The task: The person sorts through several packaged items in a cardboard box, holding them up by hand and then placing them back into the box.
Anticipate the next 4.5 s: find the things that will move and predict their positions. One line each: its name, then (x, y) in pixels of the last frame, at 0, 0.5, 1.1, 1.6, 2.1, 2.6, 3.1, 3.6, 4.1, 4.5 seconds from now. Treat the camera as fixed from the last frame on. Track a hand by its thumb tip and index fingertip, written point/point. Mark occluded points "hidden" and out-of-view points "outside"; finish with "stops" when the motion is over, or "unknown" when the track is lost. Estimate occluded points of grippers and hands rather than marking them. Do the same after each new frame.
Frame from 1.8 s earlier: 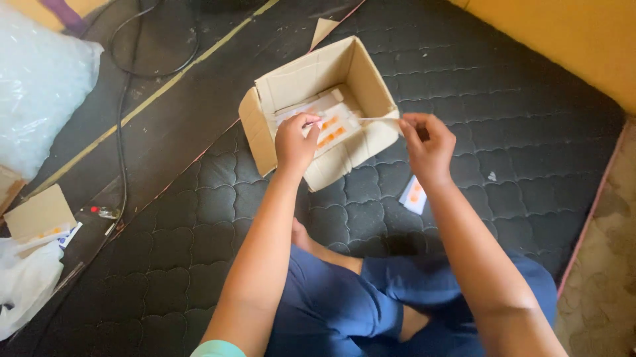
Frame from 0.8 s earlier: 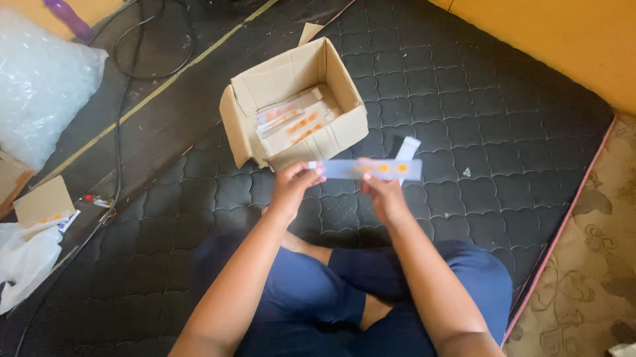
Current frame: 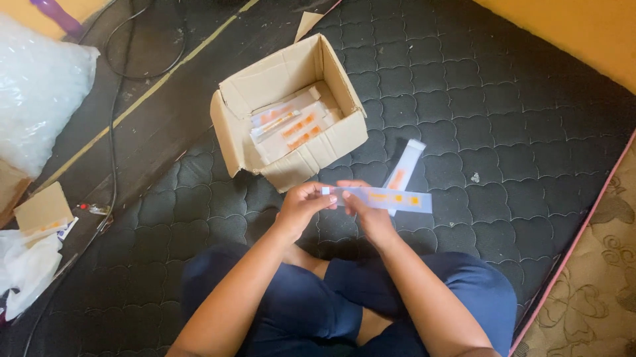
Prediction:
translucent plastic sleeve with orange print: (377, 198) (371, 196) (375, 189) (372, 188) (364, 185) (355, 181) (346, 177) (344, 173) (347, 171) (328, 183)
left hand: (337, 199)/(335, 193) (333, 197)/(333, 190) (328, 193)/(327, 185) (326, 191)/(325, 183) (320, 185)/(318, 176) (312, 179)/(309, 173) (302, 175)/(300, 169) (300, 174)/(297, 168) (297, 168)/(300, 158) (337, 187)/(342, 168)
right hand: (343, 193)/(338, 186) (357, 189)/(348, 182) (383, 176)/(366, 173) (388, 178)/(374, 172) (394, 176)/(380, 169) (396, 175)/(384, 167) (394, 179)/(386, 168) (391, 180)/(388, 174) (397, 180)/(394, 171) (376, 188)/(375, 178)

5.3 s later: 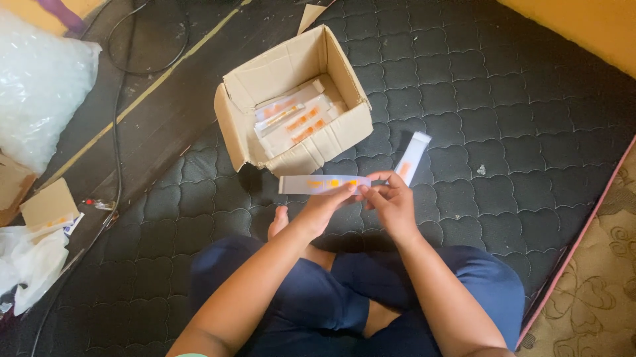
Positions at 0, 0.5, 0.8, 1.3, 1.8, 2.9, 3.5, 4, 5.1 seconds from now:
translucent plastic sleeve with orange print: (326, 184) (325, 180) (329, 176) (358, 166) stops
left hand: (360, 183)/(360, 186) (348, 179)/(350, 178) (335, 173)/(341, 170) (310, 161)/(314, 156) (308, 162)/(305, 153) stops
right hand: (361, 188)/(366, 178) (372, 184)/(373, 175) (381, 180)/(383, 171) (414, 169)/(416, 162) (411, 169)/(413, 163) stops

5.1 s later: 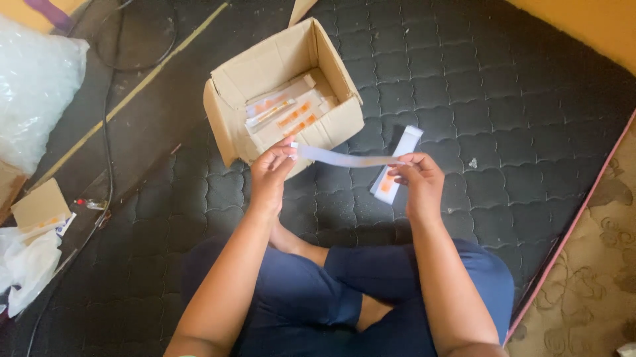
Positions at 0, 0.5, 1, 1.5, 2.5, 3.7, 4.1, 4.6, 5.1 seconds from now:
translucent plastic sleeve with orange print: (348, 161) (356, 149) (332, 175) (338, 179) (344, 183) (330, 180) (328, 180) (336, 176) (336, 172)
left hand: (296, 157)/(295, 151) (321, 117)/(318, 108) (337, 128)/(330, 115) (340, 134)/(335, 124) (344, 142)/(340, 131) (331, 131)/(325, 122) (329, 130)/(323, 121) (324, 127)/(321, 114) (338, 182)/(346, 147)
right hand: (401, 166)/(401, 161) (390, 171)/(392, 168) (340, 227)/(333, 228) (333, 214)/(329, 205) (340, 188)/(333, 188) (324, 232)/(319, 226) (324, 228)/(329, 247) (329, 217)/(337, 241) (333, 218)/(343, 240)

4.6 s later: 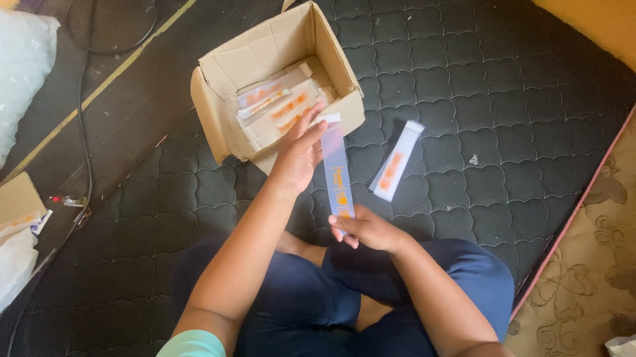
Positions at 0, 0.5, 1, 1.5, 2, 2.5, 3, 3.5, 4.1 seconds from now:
translucent plastic sleeve with orange print: (337, 174) (338, 170) (349, 193) (341, 187) (337, 181) (330, 176) (327, 179) stops
left hand: (325, 122)/(321, 106) (340, 182)/(348, 144) (360, 215)/(375, 182) (353, 199)/(369, 177) (338, 175)/(360, 168) (330, 166)/(349, 159) (323, 160)/(340, 153) (319, 158)/(330, 151) (314, 139)/(330, 137)

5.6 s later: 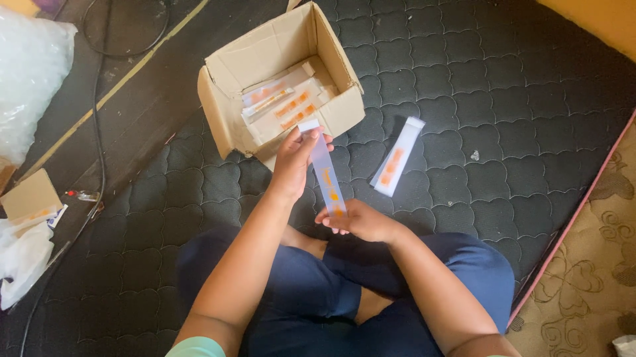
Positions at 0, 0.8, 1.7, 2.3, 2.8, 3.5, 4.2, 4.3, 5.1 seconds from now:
translucent plastic sleeve with orange print: (325, 173) (326, 172) (338, 187) (343, 186) (338, 184) (333, 180) (334, 181) (335, 182) (364, 203)
left hand: (316, 133)/(320, 130) (326, 124)/(341, 108) (330, 136)/(354, 131) (338, 146)/(363, 148) (335, 138)/(356, 140) (330, 133)/(350, 133) (328, 139)/(349, 139) (329, 140)/(350, 141) (363, 157)/(375, 156)
right hand: (325, 221)/(319, 221) (321, 213)/(322, 211) (333, 184)/(327, 189) (340, 180)/(334, 185) (328, 196)/(328, 205) (320, 215)/(323, 223) (332, 218)/(327, 224) (332, 218)/(327, 225) (360, 245)/(353, 247)

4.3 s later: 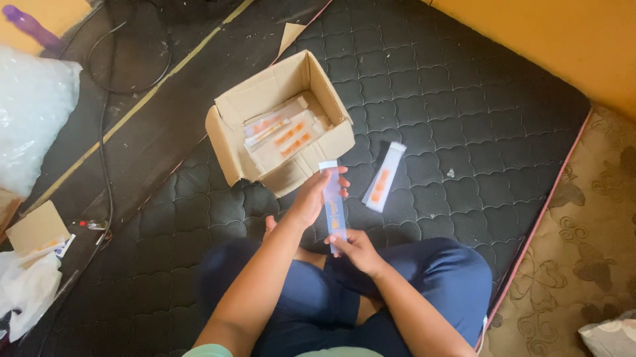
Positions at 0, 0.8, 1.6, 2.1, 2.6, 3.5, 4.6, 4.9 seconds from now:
translucent plastic sleeve with orange print: (333, 205) (359, 223) (341, 223) (342, 225) (339, 226) (342, 209) (360, 214) (361, 214)
left hand: (327, 170)/(344, 170) (356, 184)/(366, 182) (344, 214)/(356, 203) (340, 198)/(354, 193) (335, 191)/(347, 186) (304, 198)/(305, 192) (322, 216)/(321, 212) (321, 215)/(317, 210)
right hand: (331, 238)/(327, 244) (357, 261)/(350, 263) (335, 260)/(328, 255) (339, 263)/(332, 261) (340, 262)/(335, 264) (372, 220)/(377, 230) (340, 213)/(342, 207) (340, 213)/(339, 206)

